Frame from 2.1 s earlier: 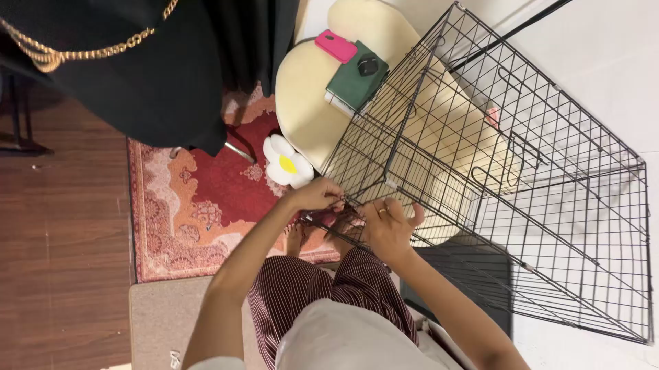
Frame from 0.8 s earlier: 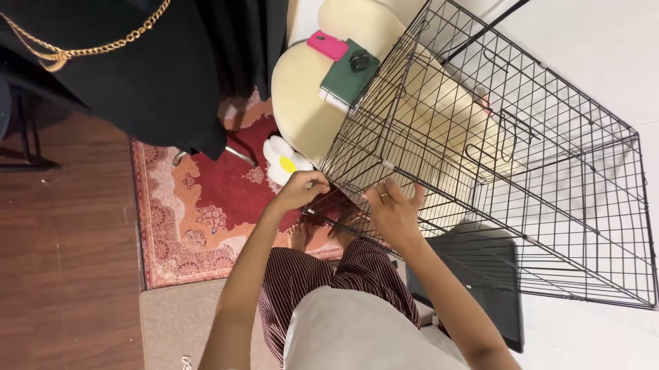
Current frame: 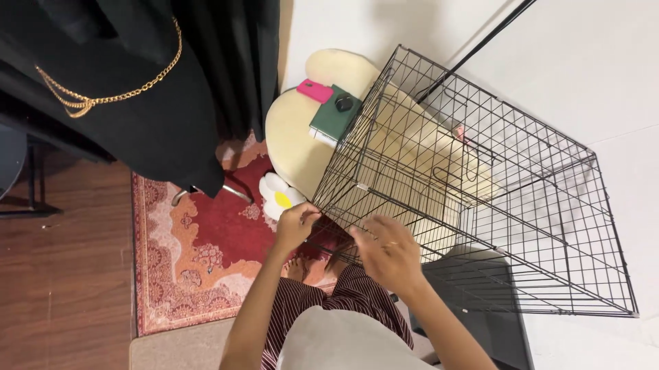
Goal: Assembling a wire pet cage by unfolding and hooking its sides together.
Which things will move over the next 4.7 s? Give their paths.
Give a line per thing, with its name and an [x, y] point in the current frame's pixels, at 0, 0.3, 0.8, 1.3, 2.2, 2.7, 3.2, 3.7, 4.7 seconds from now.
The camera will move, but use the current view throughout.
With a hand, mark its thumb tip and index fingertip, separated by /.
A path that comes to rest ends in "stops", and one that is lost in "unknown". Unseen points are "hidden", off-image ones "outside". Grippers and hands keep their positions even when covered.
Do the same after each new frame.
black wire pet cage: [463, 195] [470, 193] [487, 188] [486, 191] [478, 183] [475, 185] [474, 182] [463, 184] [465, 181]
left hand: [320, 213]/[316, 210] [318, 212]/[315, 210] [334, 152]/[335, 148] [354, 161]/[348, 157] [349, 180]/[345, 173] [349, 169]/[347, 174] [347, 168]/[347, 176] [338, 165]/[347, 167] [355, 176]/[335, 187]
right hand: [363, 238]/[354, 228] [400, 213]/[412, 190] [402, 212]/[399, 193] [401, 228]/[393, 205] [371, 187]/[373, 154] [367, 194]/[367, 169] [366, 196]/[367, 172] [362, 132]/[372, 133] [361, 137]/[374, 140]

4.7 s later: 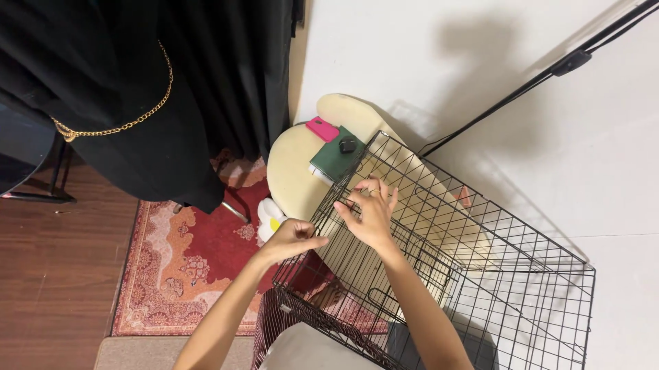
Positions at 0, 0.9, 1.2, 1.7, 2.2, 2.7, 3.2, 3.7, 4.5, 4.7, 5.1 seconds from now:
black wire pet cage: [432, 275] [429, 266] [429, 267] [431, 268] [428, 258] [427, 263] [417, 266] [418, 261] [422, 260] [423, 265] [421, 266]
left hand: [325, 242]/[306, 247] [331, 208]/[332, 213] [334, 206]/[335, 213] [336, 207]/[339, 213] [329, 208]/[334, 213] [325, 224]/[331, 219] [325, 230]/[334, 220] [327, 258]/[337, 235] [324, 249]/[337, 231] [328, 243]/[335, 238] [333, 235]/[333, 244]
right hand: [336, 207]/[350, 211] [330, 212]/[350, 208] [333, 209]/[350, 205] [336, 207]/[354, 211] [330, 207]/[348, 206] [332, 210]/[347, 203] [332, 244]/[340, 235] [333, 259]/[339, 257] [330, 261]/[334, 264] stops

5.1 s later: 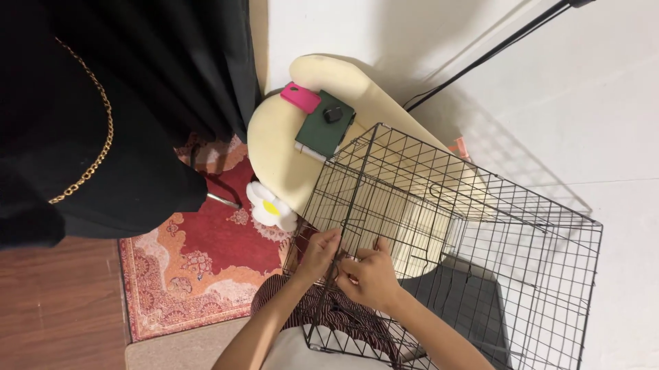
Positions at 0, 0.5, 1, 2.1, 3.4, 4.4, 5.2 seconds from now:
black wire pet cage: [441, 255] [442, 256] [448, 256] [455, 271] [456, 270] [451, 275] [450, 274]
left hand: [340, 236]/[342, 245] [327, 232]/[325, 247] [332, 227]/[333, 237] [353, 141]/[358, 134] [353, 154]/[357, 143] [340, 152]/[342, 152] [333, 171]/[335, 184]
right hand: [341, 273]/[348, 276] [343, 275]/[352, 277] [340, 269]/[347, 264] [382, 137]/[390, 136] [385, 136]/[391, 144] [387, 138]/[393, 143] [394, 137]/[397, 138]

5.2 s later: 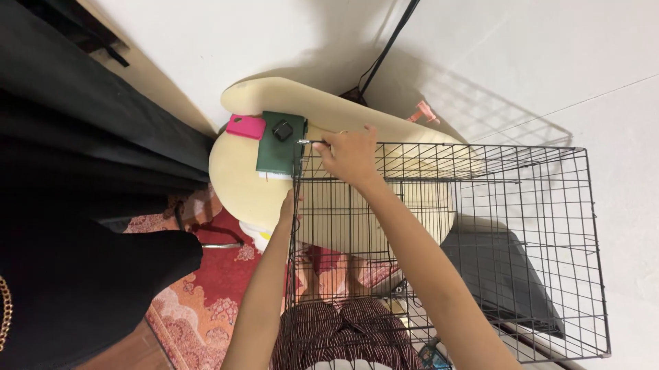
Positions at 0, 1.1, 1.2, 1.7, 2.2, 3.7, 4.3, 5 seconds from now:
black wire pet cage: [435, 249] [420, 242] [420, 241] [406, 227] [407, 213] [390, 191] [429, 200] [391, 197]
left hand: [293, 187]/[302, 197] [254, 284]/[249, 244] [289, 287]/[266, 246] [289, 268]/[277, 244] [261, 224]/[258, 208] [252, 192]/[236, 179] [547, 299]/[583, 268] [514, 275]/[524, 269]
right hand: [315, 147]/[321, 145] [400, 193]/[403, 163] [444, 219]/[447, 193] [528, 322]/[533, 320] [543, 302]/[547, 290] [485, 320]/[521, 272] [471, 326]/[476, 283] [481, 272]/[481, 270]

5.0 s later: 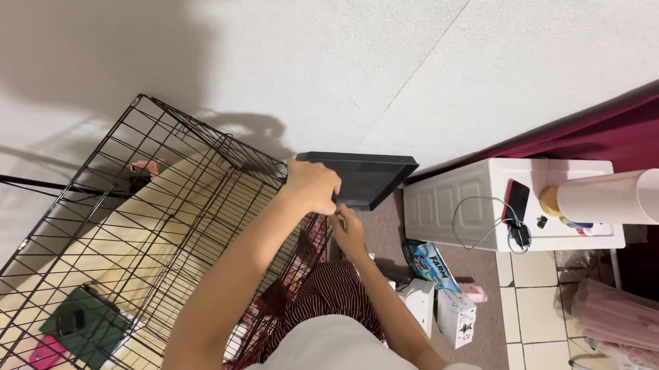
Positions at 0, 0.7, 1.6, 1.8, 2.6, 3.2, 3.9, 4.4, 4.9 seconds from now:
black wire pet cage: [165, 252] [179, 257] [166, 242] [162, 240] [152, 268] [133, 287] [189, 255] [137, 323] [137, 325]
left hand: [323, 211]/[332, 195] [356, 209]/[354, 206] [346, 205]/[336, 190] [347, 195]/[335, 190] [323, 242]/[319, 201] outside outside outside outside
right hand: [329, 214]/[331, 210] [345, 219]/[357, 215] [333, 210]/[347, 201] [332, 209]/[347, 200] [328, 215]/[335, 203] [324, 220]/[331, 209] unknown

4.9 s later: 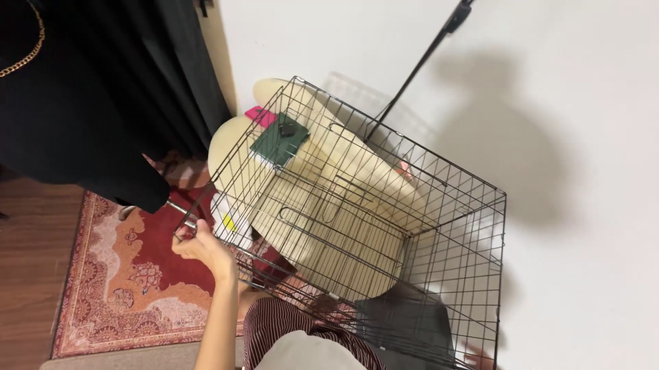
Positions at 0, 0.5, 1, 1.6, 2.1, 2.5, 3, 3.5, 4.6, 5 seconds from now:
black wire pet cage: [355, 231] [352, 235] [395, 265] [389, 313] [374, 274] [395, 270] [422, 261] [414, 251] stops
left hand: [205, 221]/[187, 230] [195, 234]/[190, 234] [263, 175]/[262, 176] [385, 149]/[378, 149] [388, 152]/[374, 130] [314, 285]/[345, 236] [337, 261]/[341, 248] [337, 256]/[343, 249] [420, 328]/[411, 331] [426, 326]/[417, 323]

